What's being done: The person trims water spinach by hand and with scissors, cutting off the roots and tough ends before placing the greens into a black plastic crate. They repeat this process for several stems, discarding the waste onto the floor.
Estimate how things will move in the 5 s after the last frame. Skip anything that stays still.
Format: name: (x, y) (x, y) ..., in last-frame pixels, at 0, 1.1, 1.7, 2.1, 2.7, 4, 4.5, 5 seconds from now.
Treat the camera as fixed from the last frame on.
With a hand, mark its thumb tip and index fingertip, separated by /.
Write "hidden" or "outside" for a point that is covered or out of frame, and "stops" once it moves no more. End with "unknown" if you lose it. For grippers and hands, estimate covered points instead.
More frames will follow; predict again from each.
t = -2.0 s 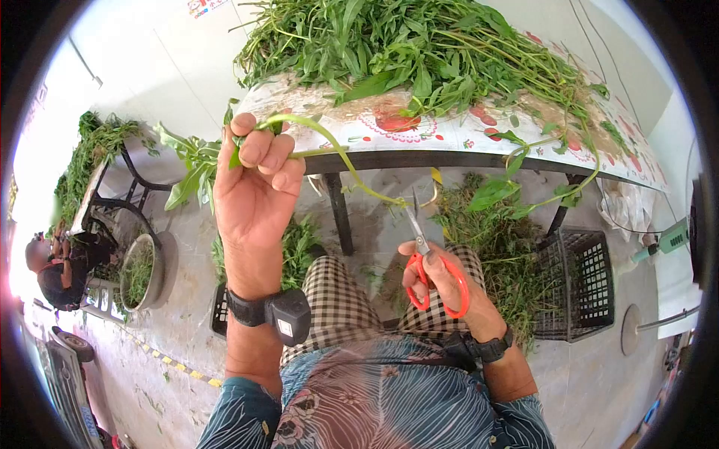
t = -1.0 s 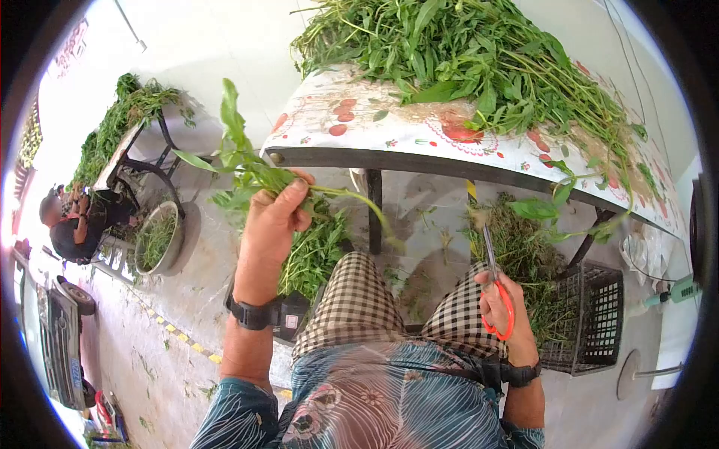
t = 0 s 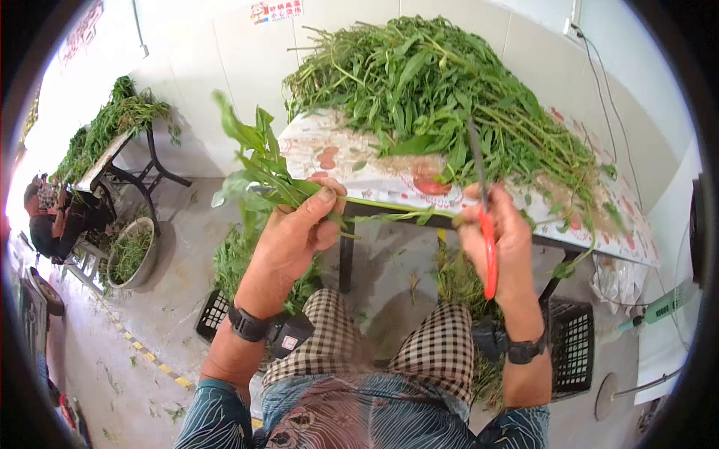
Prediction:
red-handled scissors: (485, 219) (451, 220) (436, 217) (433, 216) (466, 223) (466, 104) (416, 182) (467, 222)
bunch of leafy water spinach: (288, 189) (288, 161) (284, 163) (284, 165) (285, 165) (324, 176) (356, 197) (273, 191)
left hand: (329, 190)/(338, 193) (324, 157)/(331, 155) (323, 158)/(329, 156) (321, 157)/(331, 154) (314, 155)/(328, 152) (375, 189)/(376, 172) (401, 214)/(395, 203) (308, 179)/(300, 165)
right hand: (467, 228)/(471, 193) (454, 203)/(429, 218) (429, 200)/(416, 224) (422, 202)/(415, 223) (462, 193)/(441, 216) (443, 125)/(439, 89) (401, 201)/(399, 168) (472, 225)/(443, 202)

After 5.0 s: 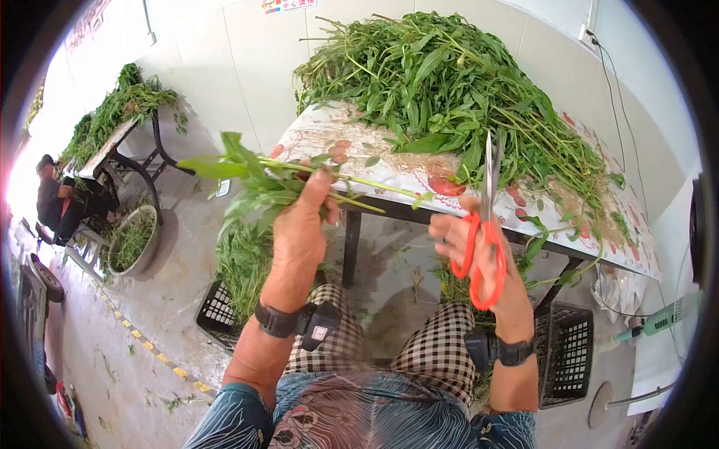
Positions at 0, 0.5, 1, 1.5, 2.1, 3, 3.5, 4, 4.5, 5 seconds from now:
red-handled scissors: (484, 227) (447, 284) (448, 285) (412, 285) (399, 294) (531, 237) (538, 206) (535, 187) (532, 177) (535, 177)
bunch of leafy water spinach: (283, 185) (283, 195) (291, 235) (311, 245) (322, 252) (242, 251) (239, 250) (258, 255) hidden hidden
left hand: (321, 174)/(312, 158) (325, 186)/(318, 175) (322, 230)/(327, 230) (334, 243)/(341, 248) (346, 250)/(353, 256) (264, 274)/(265, 272) (250, 265)/(245, 260) (272, 278)/(260, 266) (266, 274)/(263, 269) (302, 215)/(306, 220)
right hand: (491, 231)/(460, 205) (436, 293)/(431, 265) (412, 297)/(424, 265) (392, 290)/(394, 270) (379, 295)/(382, 276) (514, 219)/(514, 209) (527, 194)/(525, 170) (527, 176)/(524, 155) (516, 171)/(522, 153) (516, 173)/(521, 157)

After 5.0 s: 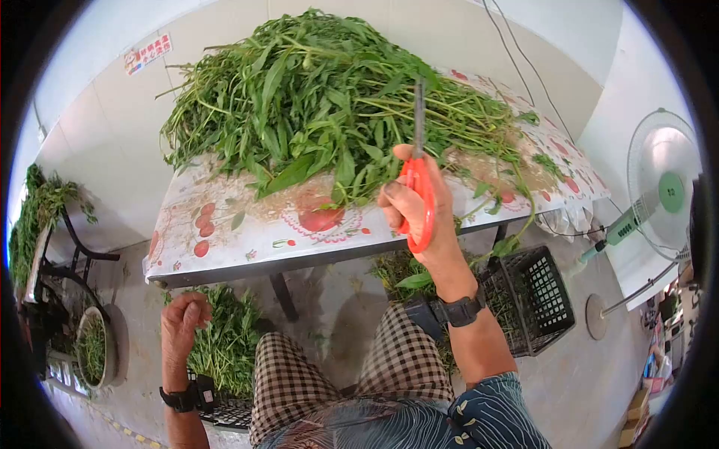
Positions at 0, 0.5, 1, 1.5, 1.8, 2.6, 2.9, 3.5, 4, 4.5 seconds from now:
red-handled scissors: (418, 174) (559, 136) (471, 124) (501, 88) (512, 41) hidden hidden outside (366, 11) (407, 72)
branching water spinach plant with roots: (489, 152) (489, 152) (456, 128) (467, 102) (467, 68) outside outside (269, 44) (285, 99) (332, 106)
left hand: (196, 302)/(205, 300) (296, 210)/(309, 205) (308, 205)/(317, 201) (306, 205)/(319, 201) (307, 204)/(315, 201) (379, 256)/(392, 214) (233, 190)/(271, 142) (40, 201)/(72, 144) (151, 221)/(168, 222) (301, 243)/(311, 236)
right hand: (391, 181)/(396, 154) (543, 139)/(545, 126) (483, 128)/(473, 112) (498, 87)/(495, 73) (511, 39)/(506, 22) unknown

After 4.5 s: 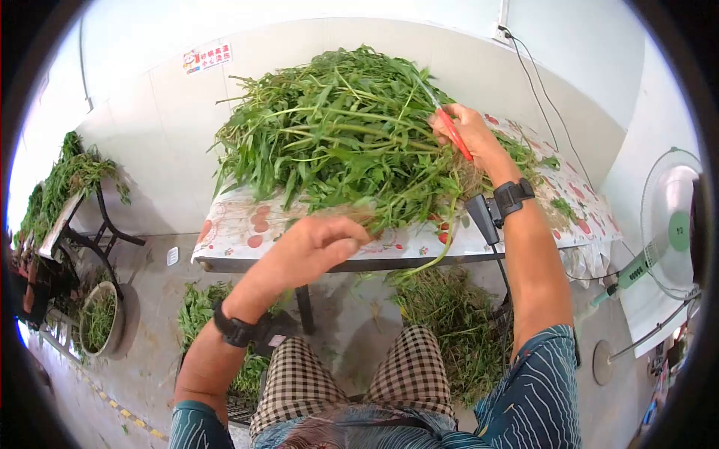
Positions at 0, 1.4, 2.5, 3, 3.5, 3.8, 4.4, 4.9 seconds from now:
red-handled scissors: (445, 119) (483, 268) (451, 282) (413, 311) (406, 325) (402, 332) (396, 330) (380, 344)
branching water spinach plant with roots: (382, 140) (394, 179) (379, 215) (376, 225) (360, 225) (359, 224) (375, 215) (358, 232)
left hand: (354, 243)/(360, 240) (337, 191)/(353, 196) (340, 278)/(344, 280) (335, 291)/(342, 287) (338, 307)/(344, 295) (340, 314)/(345, 301) (338, 324)/(341, 311) (307, 329)/(306, 320)
right hand: (427, 122)/(438, 116) (512, 265)/(458, 257) (460, 271)/(424, 273) (417, 314)/(394, 307) (409, 328)/(390, 321) (406, 336)/(387, 327) (402, 338)/(377, 328) (380, 369)/(369, 333)

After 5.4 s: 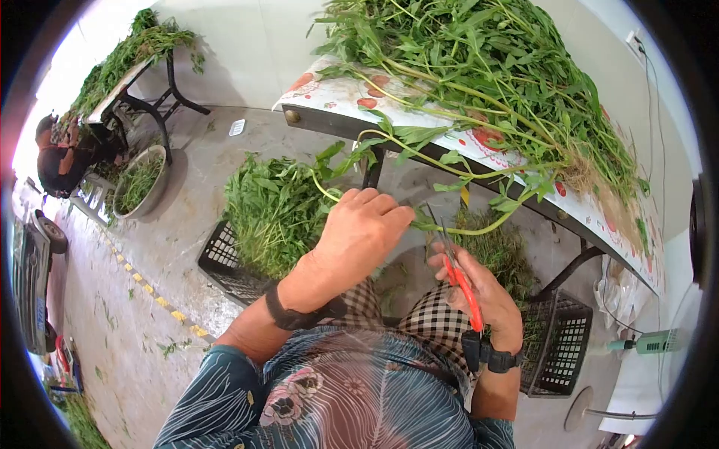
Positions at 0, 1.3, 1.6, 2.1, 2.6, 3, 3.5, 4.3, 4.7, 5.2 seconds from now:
red-handled scissors: (455, 269) (452, 272) (459, 270) (462, 273) (473, 289) (516, 281) (514, 247) (547, 256) (564, 286) (567, 236)
branching water spinach plant with roots: (483, 144) (516, 137) (520, 137) (512, 139) (519, 138) (510, 135) (513, 133) (533, 122) stops
small water spinach sprigs: hidden hidden hidden hidden (428, 204) (443, 201) (439, 190) (433, 147) (421, 112) (484, 124)
left hand: (394, 228)/(405, 215) (406, 234)/(412, 223) (405, 233)/(412, 223) (406, 234)/(410, 225) (411, 218)/(415, 201) (440, 208)/(446, 190) (441, 203)/(438, 194) (442, 152)/(444, 160) (438, 129)/(441, 123) (467, 128)/(464, 121)
right hand: (444, 294)/(441, 250) (455, 269)/(437, 255) (466, 266)/(440, 256) (457, 286)/(443, 258) (484, 316)/(457, 275) (530, 285)/(488, 263) (512, 247)/(492, 239) (556, 278)/(523, 232) (578, 283)/(533, 262) (583, 222)/(540, 218)

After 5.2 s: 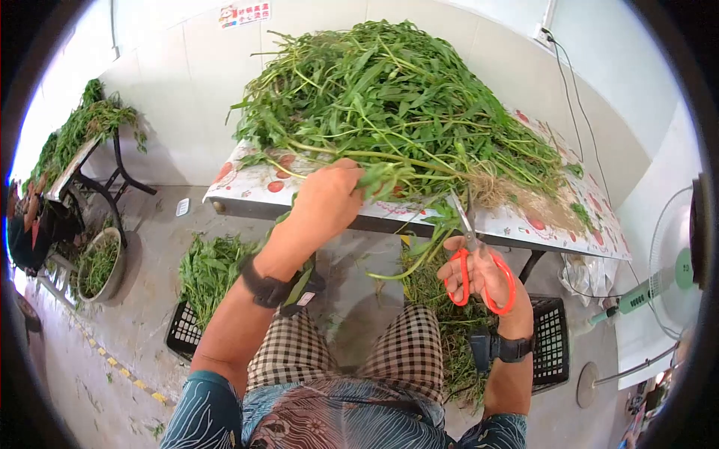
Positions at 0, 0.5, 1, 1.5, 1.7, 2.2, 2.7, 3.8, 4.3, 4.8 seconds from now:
red-handled scissors: (475, 256) (479, 246) (457, 264) (435, 253) (425, 246) (415, 235) (416, 239) (410, 244) (422, 238) (434, 242)
branching water spinach plant with roots: (410, 168) (397, 173) (401, 188) (397, 184) (393, 185) (388, 186) (391, 188) (370, 191) (379, 184) (395, 181)
small water spinach sprigs: (373, 182) (377, 209) (348, 225) (319, 200) (317, 201) (315, 208) (318, 212) (325, 225) (316, 213) (211, 147)
left hand: (358, 190)/(355, 184) (355, 218)/(363, 205) (322, 238)/(331, 217) (301, 200)/(305, 186) (298, 207)/(305, 185) (287, 213)/(299, 188) (288, 218)/(301, 195) (298, 226)/(309, 214) (292, 216)/(301, 199) (234, 144)/(234, 138)
right hand: (484, 240)/(449, 247) (476, 238)/(459, 240) (453, 261)/(434, 261) (429, 248)/(420, 258) (418, 240)/(410, 250) (408, 235)/(395, 235) (414, 237)/(400, 240) (411, 244)/(398, 247) (418, 238)/(407, 243) (447, 230)/(413, 238)

